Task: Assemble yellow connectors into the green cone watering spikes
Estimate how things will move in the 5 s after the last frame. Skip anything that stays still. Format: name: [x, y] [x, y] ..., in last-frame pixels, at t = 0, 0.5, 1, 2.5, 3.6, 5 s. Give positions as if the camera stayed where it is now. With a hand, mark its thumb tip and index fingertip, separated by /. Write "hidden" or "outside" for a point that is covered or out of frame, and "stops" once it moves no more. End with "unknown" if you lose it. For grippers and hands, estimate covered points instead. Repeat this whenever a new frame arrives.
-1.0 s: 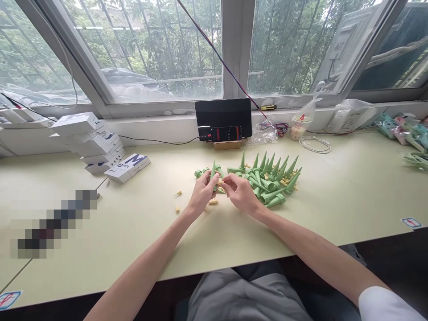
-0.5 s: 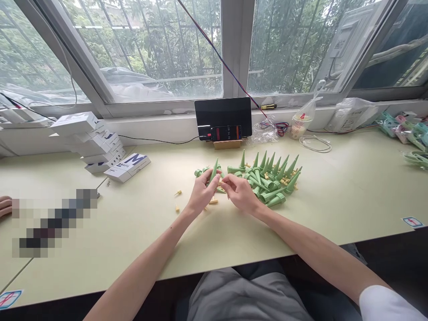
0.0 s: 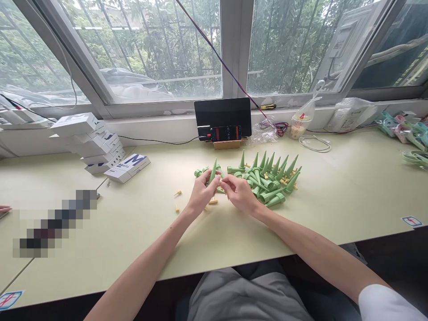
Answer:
left hand: [223, 176]/[221, 177] [222, 174]/[216, 184] [222, 174]/[217, 183] [223, 176]/[217, 185] [221, 177]/[216, 186] [224, 175]/[221, 182]

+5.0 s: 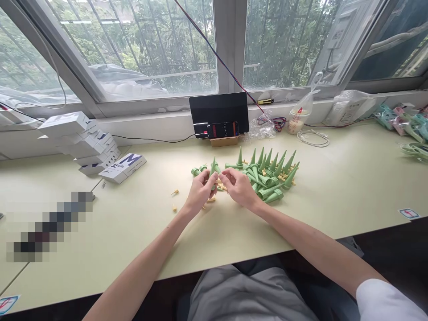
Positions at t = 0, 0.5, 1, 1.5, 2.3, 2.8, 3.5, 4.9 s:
green cone watering spike: [213, 170] [220, 183] [236, 168] [247, 158] [230, 163] [231, 166] [233, 167] [231, 160]
green cone watering spike: [230, 166] [230, 166] [230, 166] [230, 166] [230, 166] [230, 166] [230, 166] [230, 175]
left hand: [221, 173]/[218, 180] [229, 184]/[222, 192] [217, 173]/[218, 180] [221, 179]/[220, 191] [228, 188]/[217, 198] [230, 191]/[220, 202] [231, 192]/[220, 202] [227, 190]/[217, 200]
right hand: [220, 175]/[221, 181] [225, 170]/[227, 177] [252, 149]/[251, 160] [251, 143]/[254, 150] [226, 152]/[225, 157] [231, 154]/[231, 160] [233, 158]/[231, 159] [228, 173]/[226, 175]

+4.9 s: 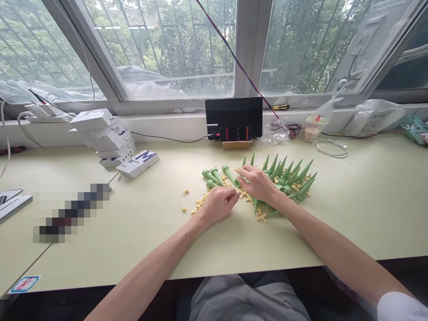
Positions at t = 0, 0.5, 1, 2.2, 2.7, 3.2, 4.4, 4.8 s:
green cone watering spike: [243, 179] [239, 183] [238, 183] [234, 178] [229, 181] [229, 182] [220, 174] [221, 173]
left hand: [237, 194]/[227, 204] [236, 195]/[226, 203] [236, 194]/[226, 203] [233, 184]/[228, 196] [225, 172]/[222, 186] [227, 175]/[223, 180] [219, 171]/[220, 178] [220, 171]/[220, 179]
right hand: [239, 177]/[237, 178] [235, 185]/[233, 184] [244, 187]/[233, 184] [235, 182]/[228, 176] [230, 186]/[223, 179] [229, 187]/[221, 178] [230, 193]/[228, 196] [231, 191]/[229, 197]

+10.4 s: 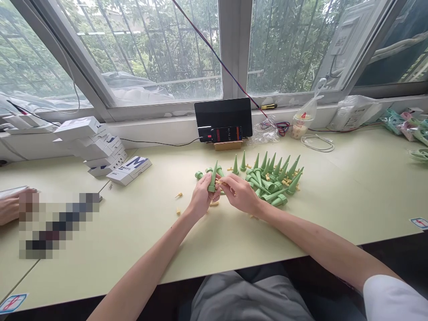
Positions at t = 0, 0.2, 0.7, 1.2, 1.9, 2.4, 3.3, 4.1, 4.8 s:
left hand: [216, 173]/[217, 180] [221, 176]/[215, 181] [214, 171]/[219, 176] [217, 172]/[221, 178] [221, 175]/[224, 181] stops

